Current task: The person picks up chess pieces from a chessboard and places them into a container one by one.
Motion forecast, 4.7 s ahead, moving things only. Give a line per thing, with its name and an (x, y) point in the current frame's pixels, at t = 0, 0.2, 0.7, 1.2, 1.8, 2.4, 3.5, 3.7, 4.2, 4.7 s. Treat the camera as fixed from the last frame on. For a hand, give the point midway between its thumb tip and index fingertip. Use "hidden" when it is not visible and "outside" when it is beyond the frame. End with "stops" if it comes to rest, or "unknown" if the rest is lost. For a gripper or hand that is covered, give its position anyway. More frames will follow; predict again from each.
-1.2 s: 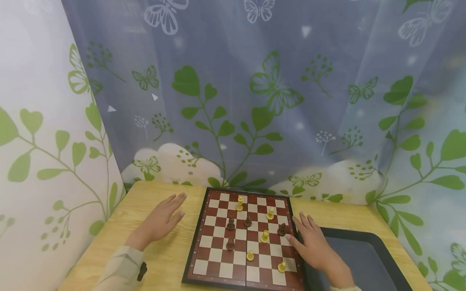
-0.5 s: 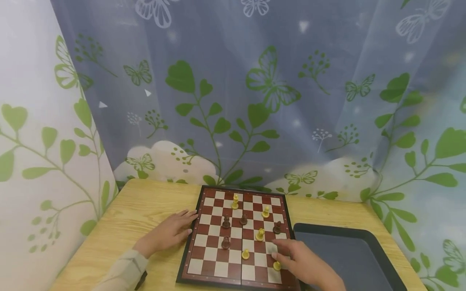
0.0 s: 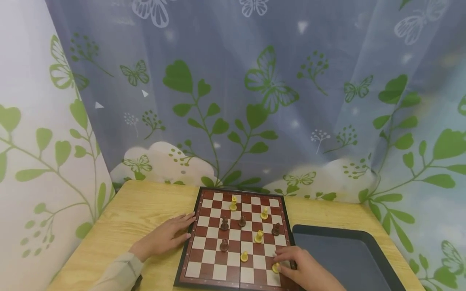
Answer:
yellow chess pawn: (276, 268) (276, 268) (276, 267) (277, 267) (276, 268) (284, 260) (308, 251) (308, 250) (320, 246) (325, 246)
right hand: (273, 259) (274, 260) (273, 260) (274, 261) (273, 262) (279, 254) (307, 243) (306, 243) (317, 239) (321, 239)

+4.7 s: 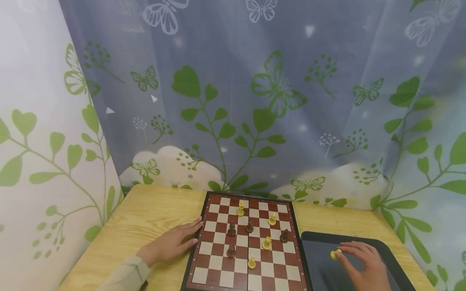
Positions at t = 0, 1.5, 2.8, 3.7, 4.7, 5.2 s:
right hand: (332, 246) (337, 251) (337, 249) (302, 243) (289, 225) (286, 223)

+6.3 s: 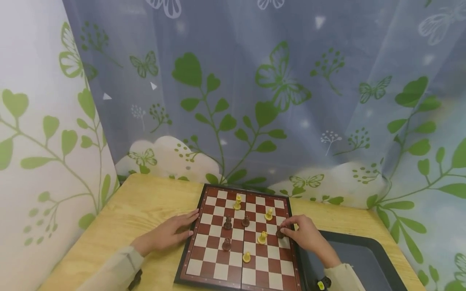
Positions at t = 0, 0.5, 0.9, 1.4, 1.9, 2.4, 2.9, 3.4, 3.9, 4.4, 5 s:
dark brown chess piece: (280, 231) (281, 231) (282, 230) (296, 227) (304, 234) (306, 239) (314, 243) (327, 248) (335, 255) (342, 257) (346, 260)
right hand: (279, 225) (279, 222) (283, 219) (295, 218) (302, 227) (303, 230) (311, 233) (324, 239) (332, 245) (337, 248) (342, 248)

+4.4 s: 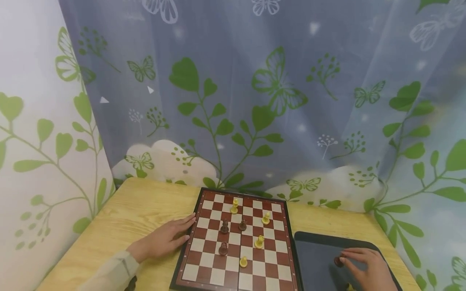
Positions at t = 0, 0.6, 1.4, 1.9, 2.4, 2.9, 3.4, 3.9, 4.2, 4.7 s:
dark brown chess piece: (339, 261) (343, 264) (347, 261) (349, 259) (346, 256) (346, 259) (352, 250) stops
right hand: (334, 251) (340, 252) (341, 249) (342, 247) (339, 246) (341, 245) (329, 242) (302, 244) (285, 243) (265, 238)

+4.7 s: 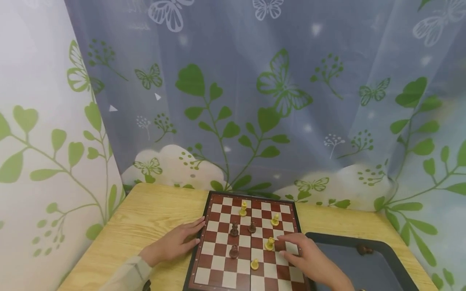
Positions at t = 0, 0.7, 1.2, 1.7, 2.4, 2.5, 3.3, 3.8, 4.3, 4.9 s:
yellow chess rook: (270, 243) (270, 243) (270, 244) (270, 248) (275, 243) (277, 244) (300, 250) (310, 257) (325, 257) (340, 253)
right hand: (275, 240) (269, 239) (267, 241) (268, 242) (272, 236) (274, 236) (297, 243) (306, 248) (321, 246) (337, 242)

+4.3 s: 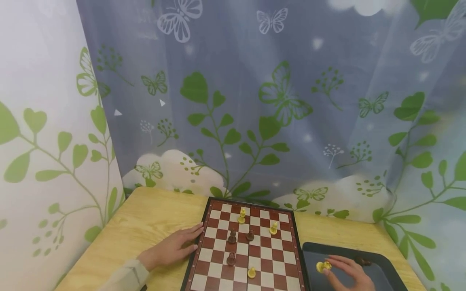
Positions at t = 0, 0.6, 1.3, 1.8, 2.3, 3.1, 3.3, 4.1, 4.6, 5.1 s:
yellow chess rook: (323, 266) (338, 263) (340, 266) (337, 268) (332, 271) (338, 269) stops
right hand: (319, 255) (336, 251) (337, 255) (333, 257) (327, 260) (334, 258) (337, 256) (317, 249) (276, 258) (251, 261)

